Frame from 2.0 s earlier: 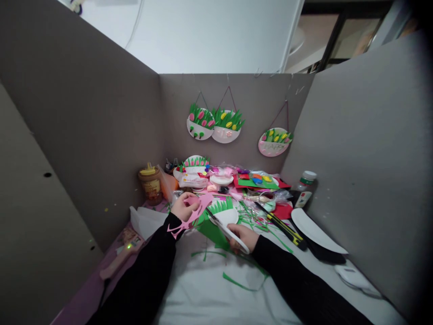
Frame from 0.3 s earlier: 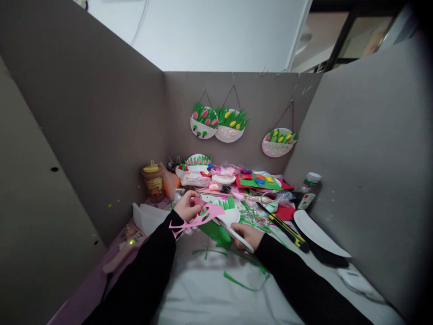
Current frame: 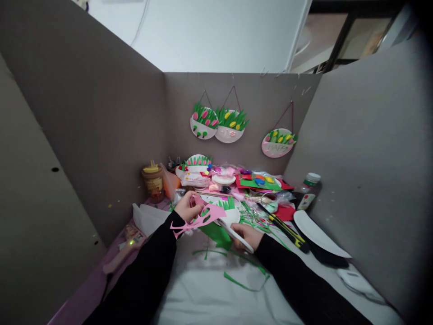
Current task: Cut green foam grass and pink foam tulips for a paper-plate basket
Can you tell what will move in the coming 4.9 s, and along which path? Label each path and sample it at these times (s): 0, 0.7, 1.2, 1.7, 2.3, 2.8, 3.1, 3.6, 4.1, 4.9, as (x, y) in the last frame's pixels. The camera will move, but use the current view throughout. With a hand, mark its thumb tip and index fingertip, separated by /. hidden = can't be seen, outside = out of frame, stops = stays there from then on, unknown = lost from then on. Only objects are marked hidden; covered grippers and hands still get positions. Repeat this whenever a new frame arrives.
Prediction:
white scissors: (233, 233) (234, 234) (235, 234) (233, 233) (245, 217) (227, 227) (224, 230) (225, 226) stops
pink foam sheet with cut-out holes: (204, 216) (205, 219) (206, 220) (204, 220) (204, 207) (211, 216) (208, 212) (212, 219) stops
left hand: (206, 205)/(199, 199) (205, 203)/(198, 197) (205, 203)/(199, 196) (203, 203)/(197, 195) (195, 196)/(186, 182) (203, 199)/(189, 184) (200, 196)/(186, 184) (206, 202)/(194, 187) (209, 201)/(205, 208) (209, 205)/(204, 212)
right hand: (237, 246)/(234, 239) (237, 245)/(234, 239) (237, 246)/(234, 238) (236, 246)/(234, 238) (243, 227)/(247, 223) (227, 245)/(230, 238) (225, 248)/(228, 242) (225, 244)/(229, 239) (223, 245)/(226, 238) (224, 245)/(225, 238)

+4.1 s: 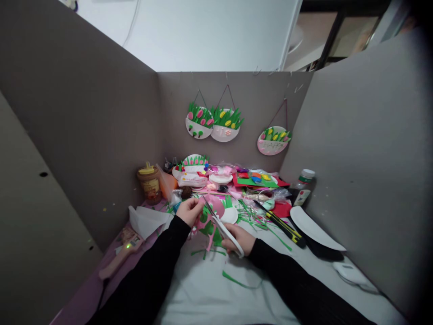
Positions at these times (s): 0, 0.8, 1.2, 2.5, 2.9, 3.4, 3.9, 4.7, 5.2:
white scissors: (221, 226) (222, 225) (222, 226) (227, 224) (236, 218) (258, 201) (246, 208) (239, 211) (251, 204)
pink foam sheet with cut-out holes: (208, 218) (209, 219) (208, 220) (210, 218) (203, 216) (216, 223) (180, 181) (182, 205) (182, 205)
pink foam tulip petal: hidden hidden hidden hidden (223, 222) (244, 209) (236, 217) (220, 219) (217, 216)
left hand: (206, 201)/(202, 208) (206, 205)/(201, 212) (204, 204)/(202, 210) (204, 205)/(205, 199) (222, 225)/(219, 218) (200, 224)/(204, 215) (182, 191)/(174, 182) (215, 216)/(214, 219) (216, 217)/(215, 215)
right hand: (221, 245)/(224, 238) (222, 245)/(223, 237) (223, 244)/(226, 237) (229, 239)/(226, 232) (226, 226)/(232, 220) (248, 208)/(254, 204) (241, 216)/(246, 212) (231, 218)/(236, 215) (250, 208)/(256, 208)

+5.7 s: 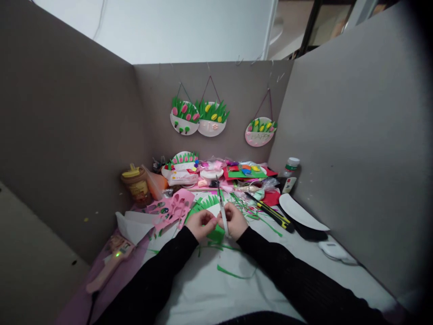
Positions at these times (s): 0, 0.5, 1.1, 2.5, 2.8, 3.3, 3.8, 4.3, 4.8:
white scissors: (223, 213) (209, 223) stops
pink foam tulip petal: (216, 220) (194, 204) (193, 203) (193, 204) (193, 203) (193, 202) (191, 201) (190, 201) (188, 200)
left hand: (218, 221)/(215, 223) (197, 201)/(195, 205) (196, 200)/(193, 205) (195, 200)/(194, 204) (195, 200)/(193, 204) (194, 200)/(192, 203) (193, 200)/(191, 202) (192, 199)/(191, 201) (189, 198)/(182, 198)
right hand: (214, 220)/(223, 214) (209, 236)/(214, 232) (212, 244)/(213, 236) (211, 242)/(213, 236) (211, 242)/(213, 235) stops

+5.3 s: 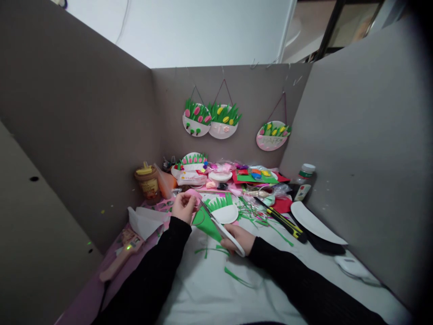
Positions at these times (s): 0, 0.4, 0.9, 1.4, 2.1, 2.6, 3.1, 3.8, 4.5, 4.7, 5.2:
white scissors: (221, 227) (220, 227) (220, 226) (247, 202) (255, 206) stops
pink foam tulip petal: (197, 200) (197, 199) (197, 198) (210, 223) (211, 222) (218, 222) (219, 228) stops
pink foam tulip petal: hidden hidden hidden (235, 223) (235, 223) (234, 220) (234, 222) (227, 220) (223, 218) stops
left hand: (196, 196)/(191, 197) (197, 196)/(192, 197) (197, 196)/(192, 195) (214, 219)/(213, 217) (214, 219)/(212, 220) (216, 220)/(215, 219) (215, 225)/(216, 221) (216, 220)/(219, 220) (225, 219)/(222, 226) (224, 218)/(223, 223) (224, 218)/(222, 220)
right hand: (222, 244)/(225, 240) (222, 244)/(224, 240) (221, 241)/(225, 238) (252, 209)/(256, 205) unknown

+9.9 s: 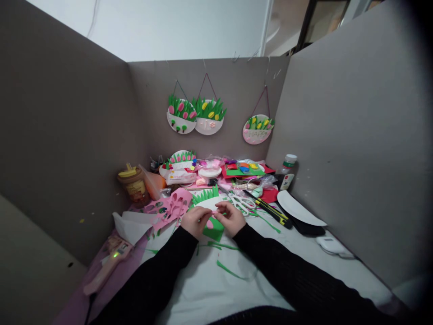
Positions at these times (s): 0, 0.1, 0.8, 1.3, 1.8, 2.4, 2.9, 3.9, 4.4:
right hand: (215, 214)/(215, 208) (214, 214)/(215, 210) (217, 214)/(217, 215) (217, 212)/(218, 212) (216, 214)/(218, 214) stops

